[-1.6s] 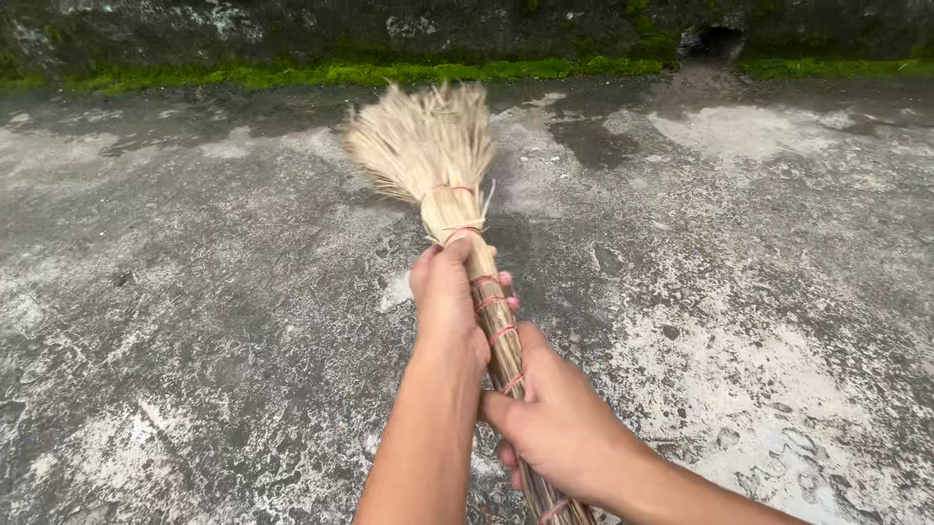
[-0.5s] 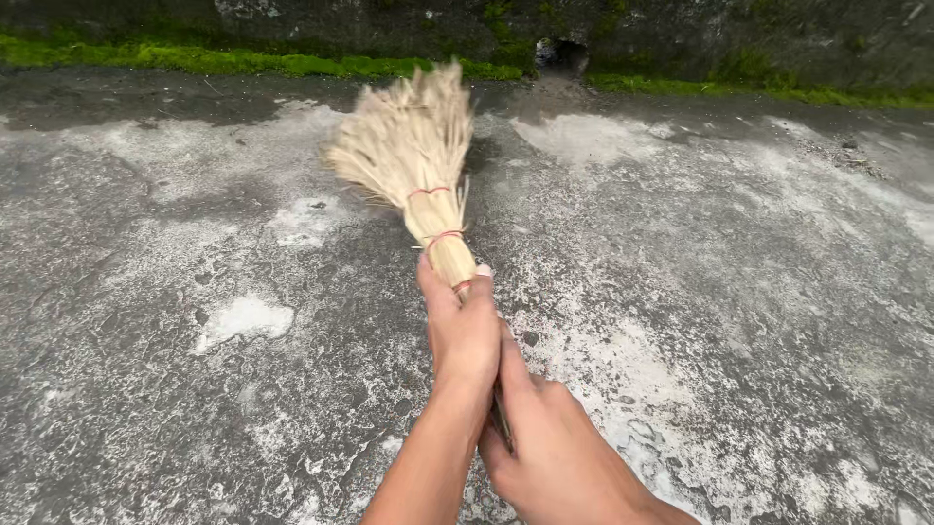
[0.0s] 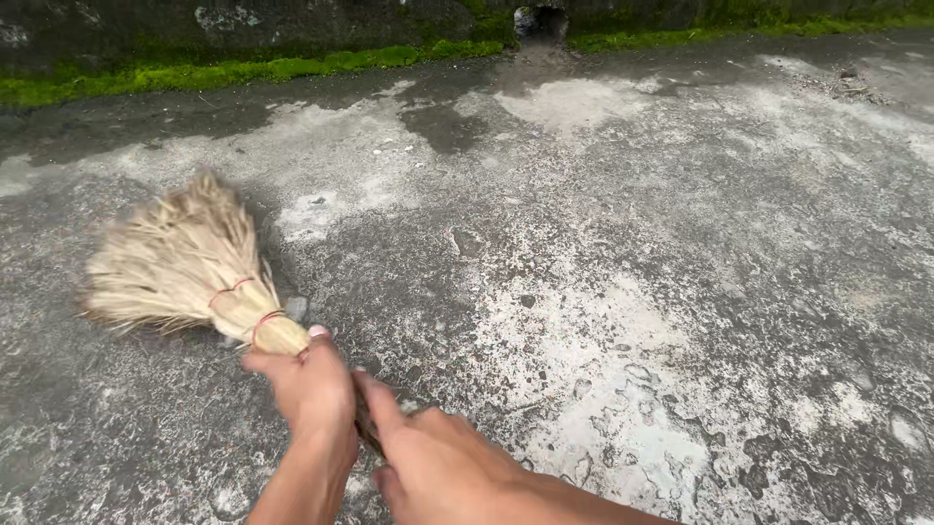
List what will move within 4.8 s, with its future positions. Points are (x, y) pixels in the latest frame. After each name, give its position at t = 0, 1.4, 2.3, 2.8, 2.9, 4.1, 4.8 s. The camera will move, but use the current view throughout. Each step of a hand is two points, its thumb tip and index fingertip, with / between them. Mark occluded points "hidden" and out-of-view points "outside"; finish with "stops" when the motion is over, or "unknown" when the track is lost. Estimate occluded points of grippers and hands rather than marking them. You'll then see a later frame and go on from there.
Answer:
straw broom with red ties: (280, 335) (748, 209) outside outside outside outside outside
left hand: (318, 339)/(251, 353) (504, 377)/(547, 302) outside outside outside outside outside
right hand: (387, 474)/(365, 362) (856, 254)/(867, 265) outside outside outside outside outside

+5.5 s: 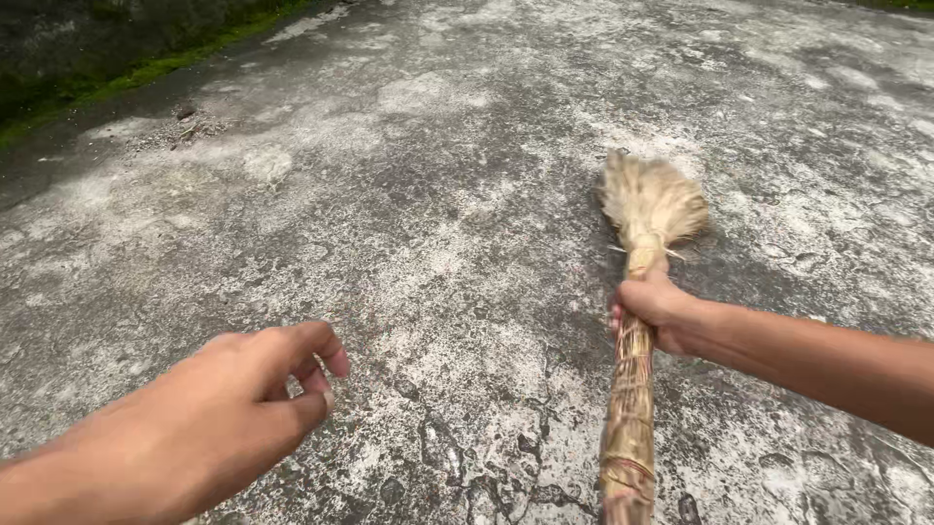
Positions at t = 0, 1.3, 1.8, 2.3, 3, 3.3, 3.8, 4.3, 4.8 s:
straw broom with red ties: (642, 277) (362, 224) (520, 235) (228, 268) (292, 310) (341, 242) (350, 229) (236, 263) (172, 328)
left hand: (308, 403)/(316, 396) (358, 272)/(347, 261) (323, 287)/(309, 296) (238, 291)/(243, 305) (247, 324)/(268, 336) (174, 329)/(203, 347) (136, 387)/(103, 346) outside outside
right hand: (614, 302)/(644, 254) (368, 291)/(390, 218) (514, 263)/(538, 205) (244, 326)/(249, 251) (326, 381)/(318, 294) (339, 286)/(351, 222) (360, 280)/(365, 212) (280, 286)/(268, 249) (223, 328)/(194, 306)

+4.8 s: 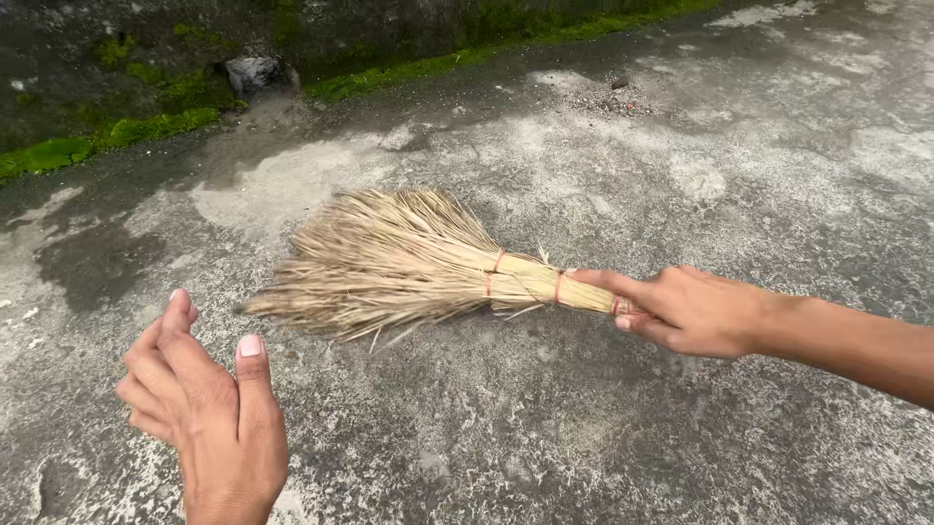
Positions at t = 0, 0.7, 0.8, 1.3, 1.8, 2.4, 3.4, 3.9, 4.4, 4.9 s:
straw broom with red ties: (562, 289) (152, 356) (258, 304) (608, 295) (786, 228) (906, 238) (828, 234) (914, 196) (786, 168) (660, 140)
left hand: (256, 339)/(184, 297) (206, 357)/(61, 291) (203, 361)/(67, 300) (342, 351)/(312, 263) (543, 355)/(560, 259) outside (629, 323)/(663, 231) (647, 321)/(668, 232) (583, 256)/(574, 175) (588, 262)/(566, 177)
right hand: (616, 324)/(583, 276) (185, 435)/(153, 390) (284, 366)/(264, 307) (658, 341)/(590, 296) (847, 272)/(770, 218) outside/(901, 210) (880, 296)/(821, 205) (927, 229)/outside (802, 218)/(774, 134) (671, 162)/(658, 101)

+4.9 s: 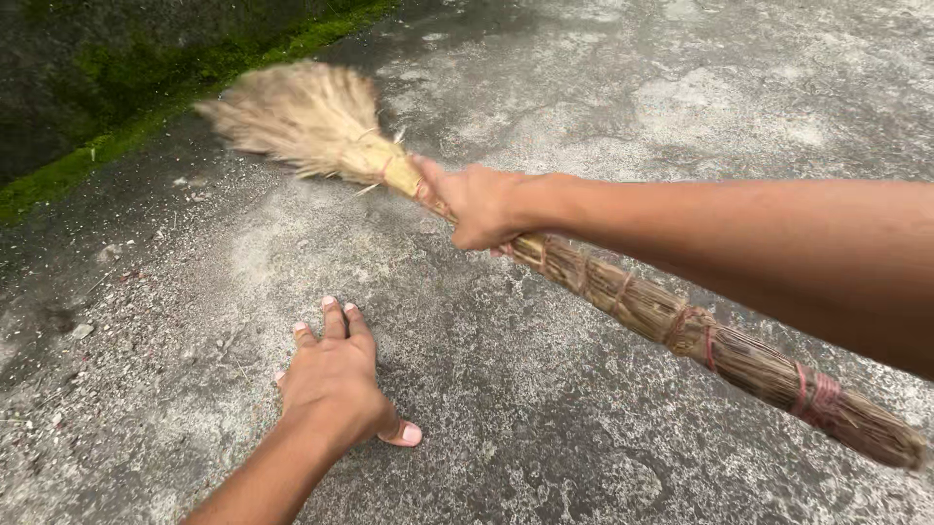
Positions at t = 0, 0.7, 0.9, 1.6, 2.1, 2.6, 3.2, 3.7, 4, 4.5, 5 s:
straw broom with red ties: (445, 204) (515, 372) outside outside outside outside (261, 327) outside outside (73, 521) (312, 327)
left hand: (413, 440)/(341, 303) outside/(216, 469) outside outside unknown
right hand: (469, 231)/(421, 151) (575, 452)/(484, 301) outside/(298, 466) outside outside outside (328, 364)/(295, 315) outside outside outside/(59, 487) (404, 365)/(359, 329)

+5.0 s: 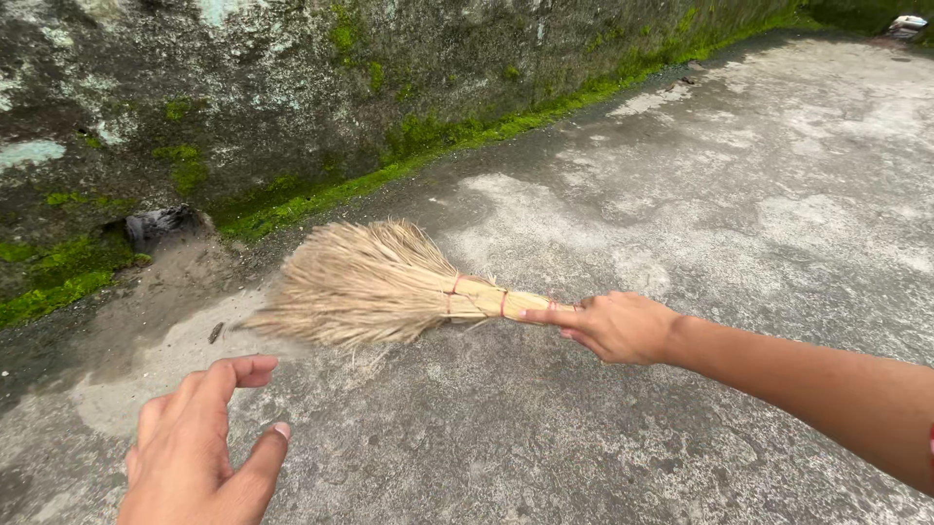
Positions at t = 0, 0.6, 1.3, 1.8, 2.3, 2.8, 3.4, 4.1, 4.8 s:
straw broom with red ties: (504, 303) (527, 315) (462, 280) (411, 290) (402, 313) (419, 318) (425, 416) (340, 316) (285, 319)
left hand: (282, 436)/(265, 366) (328, 383)/(272, 321) (299, 372)/(250, 328) (318, 372)/(262, 332) (336, 372)/(284, 324) (316, 379)/(267, 335) (254, 365)/(209, 309) (188, 392)/(149, 330) (256, 407)/(235, 323)
right hand: (561, 340)/(529, 314) (475, 366)/(544, 335) (460, 336)/(482, 266) (405, 345)/(420, 288) (426, 393)/(428, 306) (436, 408)/(451, 316) (496, 421)/(448, 381) (382, 354)/(360, 311) (336, 361)/(309, 328)

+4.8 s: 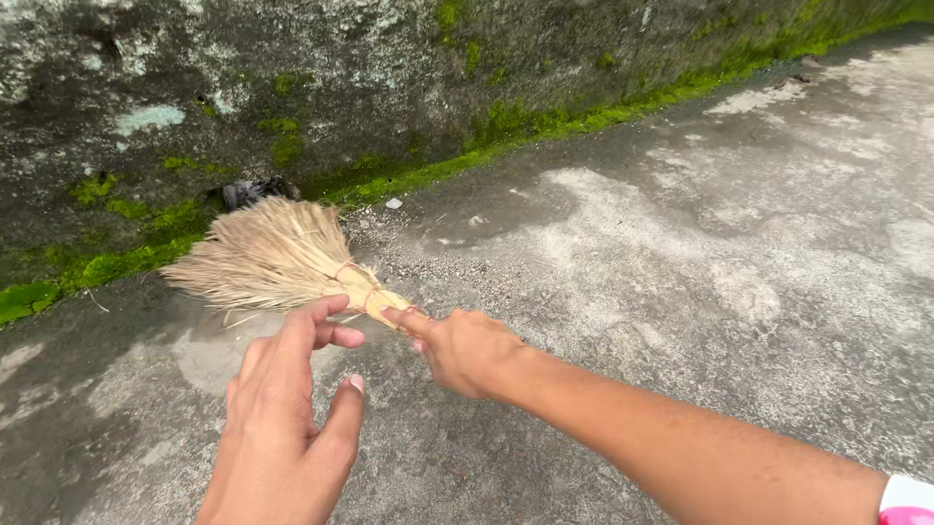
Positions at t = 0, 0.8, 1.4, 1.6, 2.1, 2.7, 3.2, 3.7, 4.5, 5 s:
straw broom with red ties: (372, 298) (785, 278) outside outside outside (532, 284) (486, 447) (379, 319) (492, 285) (530, 344)
left hand: (357, 387)/(342, 300) (550, 473)/(539, 383) (774, 383)/(739, 324) (738, 362)/(713, 304) (614, 326)/(604, 265) (561, 306)/(557, 324) (349, 476)/(376, 446) (334, 399)/(323, 367) (355, 295)/(364, 292) (348, 250)/(360, 242)
right hand: (420, 346)/(393, 310) (837, 298)/(740, 239) outside outside outside (537, 375)/(550, 332) (426, 435)/(425, 460) (337, 344)/(356, 349) (474, 310)/(485, 280) (533, 351)/(505, 316)

